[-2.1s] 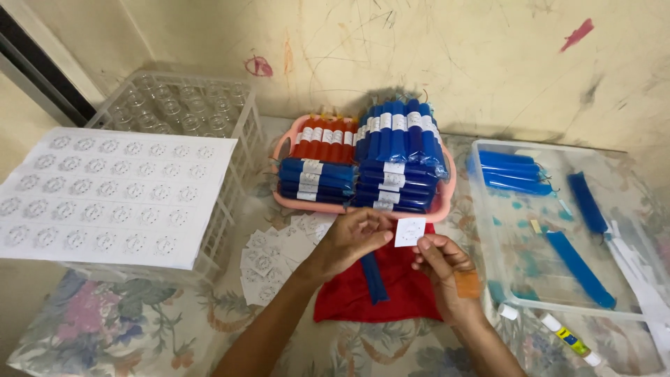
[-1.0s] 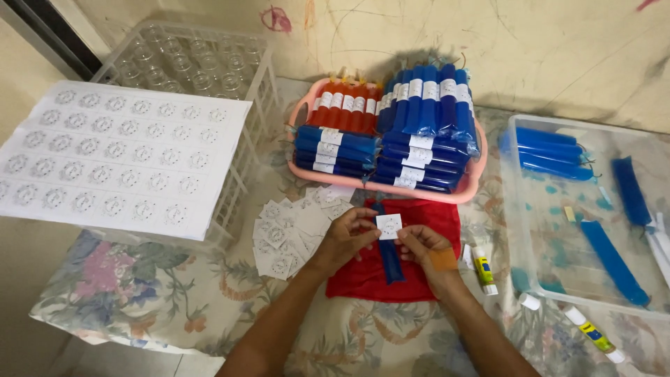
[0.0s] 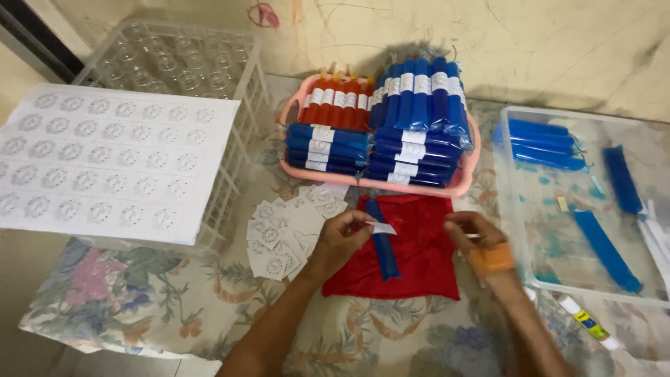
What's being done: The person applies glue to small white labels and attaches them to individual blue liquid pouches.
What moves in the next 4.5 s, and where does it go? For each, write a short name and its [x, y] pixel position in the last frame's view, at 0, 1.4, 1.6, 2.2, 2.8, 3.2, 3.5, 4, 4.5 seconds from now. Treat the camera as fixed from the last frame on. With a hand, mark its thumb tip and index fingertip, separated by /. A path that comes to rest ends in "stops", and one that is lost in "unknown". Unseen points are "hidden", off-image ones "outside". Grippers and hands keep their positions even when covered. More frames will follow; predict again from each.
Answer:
yellow glue stick: hidden [431, 240] [426, 242] [415, 238] [409, 244] [414, 242] [415, 245] [428, 257] [486, 264]
left hand: [371, 228]/[374, 222] [380, 232]/[389, 218] [381, 233]/[391, 221] [383, 238]/[393, 219] [385, 238]/[397, 220] [385, 239]/[397, 220] [386, 239]/[396, 220] [381, 234]/[390, 216] [382, 233]/[394, 219]
right hand: [444, 223]/[446, 217] [420, 244]/[431, 228] [413, 240]/[426, 227] [404, 235]/[413, 227] [394, 242]/[401, 234] [401, 240]/[411, 231] [406, 241]/[411, 237] [419, 254]/[424, 246] [476, 265]/[487, 262]

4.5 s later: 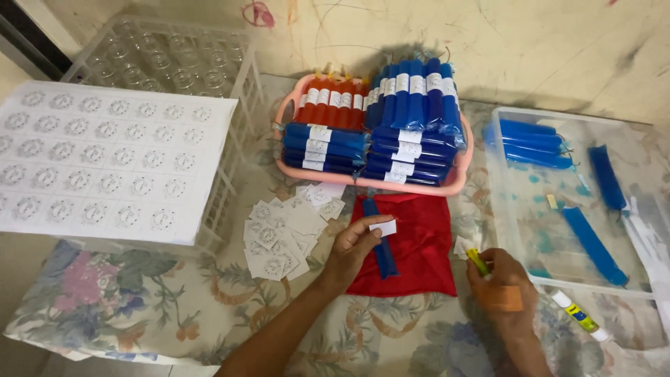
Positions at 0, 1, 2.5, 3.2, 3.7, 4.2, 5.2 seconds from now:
small white printed label: [383, 227] [403, 257] [380, 231] [378, 231] [375, 231] [375, 231] [392, 219]
wrapped blue candle-shaped pouch: [381, 243] [381, 243] [381, 243] [381, 243] [378, 234] [378, 234] [397, 227]
left hand: [378, 233]/[390, 219] [395, 265]/[388, 260] [368, 230]/[369, 213] [371, 233]/[369, 226] [369, 236]/[364, 226] [369, 238]/[366, 232] [360, 226]/[371, 218]
right hand: [469, 263]/[480, 260] [416, 251]/[413, 250] [387, 225]/[389, 227] [386, 226]/[388, 223] [383, 227]/[380, 224] [383, 231]/[382, 227] [389, 228]/[388, 217]

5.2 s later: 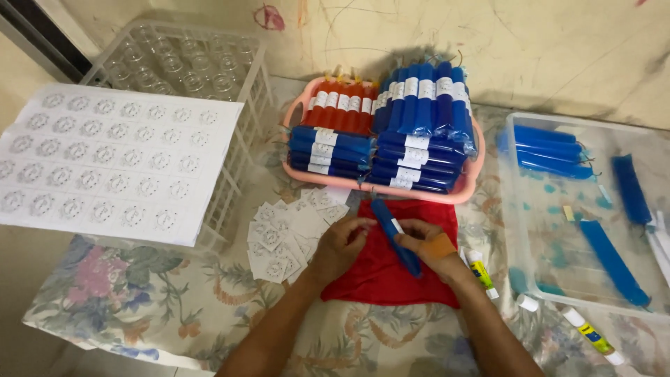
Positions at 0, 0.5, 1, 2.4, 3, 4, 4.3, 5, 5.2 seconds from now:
small white printed label: [397, 226] [417, 199] hidden hidden hidden hidden hidden [429, 176] [431, 178]
wrapped blue candle-shaped pouch: [396, 238] [414, 213] [427, 181] [430, 196] [434, 194] [437, 183] [426, 186] stops
left hand: [363, 232]/[374, 225] [404, 201]/[419, 180] [427, 183]/[440, 167] [425, 197]/[438, 195] [421, 190]/[436, 169] [423, 185]/[439, 179] [418, 182]/[429, 160] [416, 181]/[427, 159] [420, 185]/[430, 162]
right hand: [393, 235]/[393, 224] [413, 208]/[403, 191] [428, 207]/[431, 181] [423, 226]/[431, 194] [423, 219]/[442, 189] [438, 196]/[454, 176] [426, 204]/[439, 179] [420, 209]/[436, 184] [421, 212]/[436, 183]

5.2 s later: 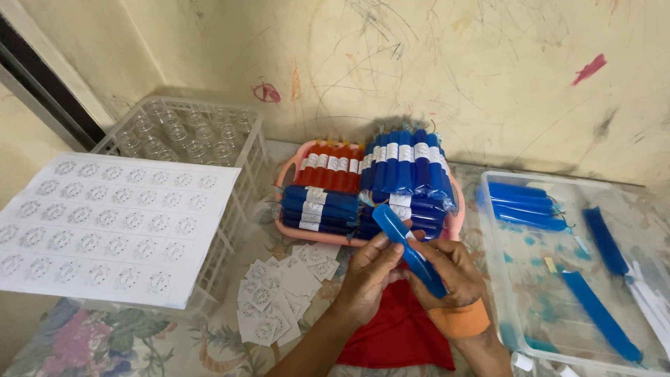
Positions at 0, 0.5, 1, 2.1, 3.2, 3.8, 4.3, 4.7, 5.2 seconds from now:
small white printed label: [411, 238] [409, 237] hidden [405, 248] [402, 244] [430, 162] [415, 150] [409, 150] [417, 151]
wrapped blue candle-shaped pouch: [409, 250] [406, 249] [405, 243] [406, 254] [400, 252] [431, 173] [419, 154] [414, 154] [424, 155]
left hand: [401, 245]/[410, 222] [395, 242]/[405, 220] [389, 236]/[409, 237] [388, 238]/[393, 215] [390, 239]/[398, 228] [324, 215]/[343, 197] [311, 217]/[332, 196] [314, 216]/[336, 195] [321, 216]/[343, 197]
right hand: [406, 270]/[417, 242] [405, 275]/[413, 247] [414, 272]/[421, 245] [414, 263]/[398, 246] [402, 256]/[399, 241] [422, 165]/[432, 168] [413, 147]/[421, 152] [408, 151]/[415, 156] [416, 150]/[422, 152]

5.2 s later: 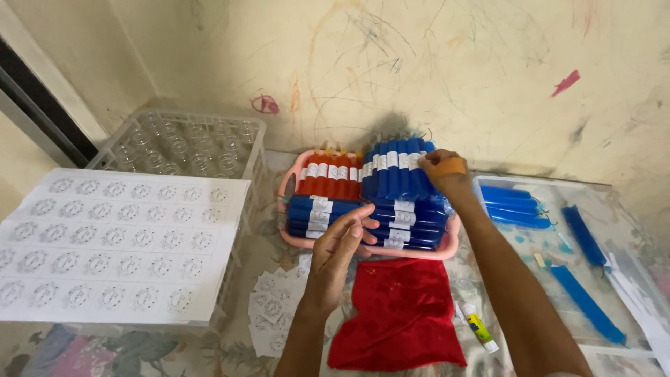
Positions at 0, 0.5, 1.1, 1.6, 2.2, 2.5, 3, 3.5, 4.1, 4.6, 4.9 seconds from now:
small white printed label: [422, 159] [419, 159] [415, 159] [415, 161] [436, 161] stops
wrapped blue candle-shaped pouch: [427, 162] [425, 159] [418, 160] [420, 168] [437, 171] stops
left hand: [357, 227]/[372, 207] [358, 228]/[374, 207] [358, 228]/[374, 207] [355, 230]/[373, 209] [337, 230]/[345, 205] [327, 253]/[342, 258] [478, 326]/[491, 318] [430, 344]/[438, 314] [414, 334]/[416, 294] [418, 334]/[425, 297] [417, 335]/[425, 301]
right hand: [420, 158]/[425, 160] [407, 161]/[417, 162] [411, 159]/[416, 150] [424, 145]/[420, 144] [444, 164]/[438, 156] [394, 302]/[383, 293] [381, 366]/[381, 335] outside/[379, 356] [435, 295]/[428, 283] [523, 218]/[512, 195] [519, 208]/[509, 191]

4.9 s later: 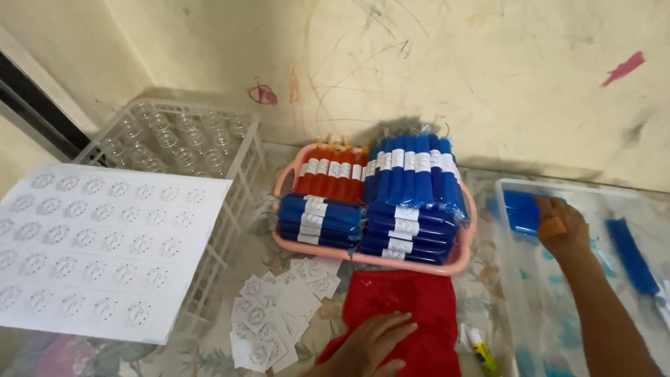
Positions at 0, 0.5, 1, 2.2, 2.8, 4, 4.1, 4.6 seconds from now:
wrapped blue candle-shaped pouch: [534, 213] [545, 220] [485, 296] [392, 336] hidden hidden hidden hidden
red cloth: [398, 323] [398, 323] [398, 323] [389, 348] [384, 330] [386, 321] [386, 323] [388, 327]
left hand: [402, 363]/[416, 325] [404, 362]/[417, 325] [394, 342]/[398, 306] [365, 324]/[365, 332] [376, 333]/[375, 326] [371, 311]/[376, 300] [368, 308]/[372, 296] [370, 312]/[374, 307]
right hand: [547, 218]/[536, 198] [565, 225]/[565, 215] [498, 307]/[492, 301] [407, 326]/[408, 320] [390, 316]/[383, 294] [391, 313]/[390, 304] stops

